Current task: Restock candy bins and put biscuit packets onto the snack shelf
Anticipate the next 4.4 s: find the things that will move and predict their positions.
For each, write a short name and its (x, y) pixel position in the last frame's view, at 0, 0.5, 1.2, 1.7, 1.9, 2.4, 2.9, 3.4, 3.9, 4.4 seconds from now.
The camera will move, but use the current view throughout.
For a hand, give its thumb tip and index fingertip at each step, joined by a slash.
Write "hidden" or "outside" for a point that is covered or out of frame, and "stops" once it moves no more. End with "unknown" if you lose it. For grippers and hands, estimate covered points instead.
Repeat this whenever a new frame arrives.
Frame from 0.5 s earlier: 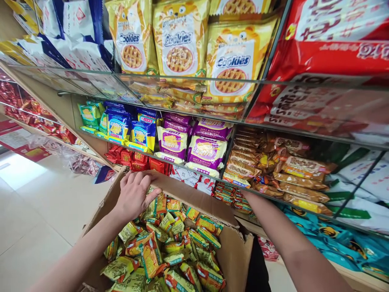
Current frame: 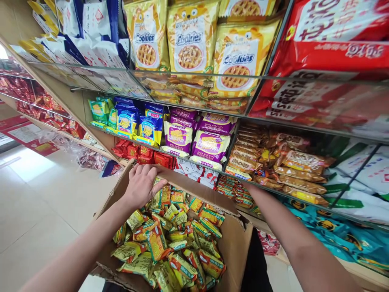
left hand: (165, 179)/(157, 175) (166, 181)/(158, 174) (165, 181)/(157, 175) (164, 182)/(157, 175) (164, 182)/(157, 175) (164, 182)/(157, 175) (164, 182)/(157, 175) (163, 182)/(158, 174) (163, 181)/(157, 174) (194, 239)/(198, 217)

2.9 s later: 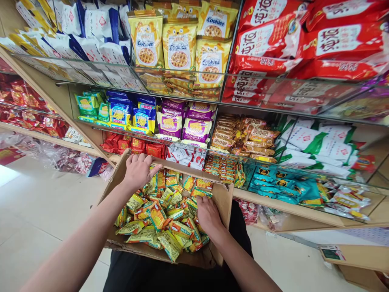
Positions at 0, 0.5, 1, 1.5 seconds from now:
left hand: (159, 165)/(152, 161) (158, 165)/(152, 161) (158, 165)/(151, 161) (188, 200)/(190, 185)

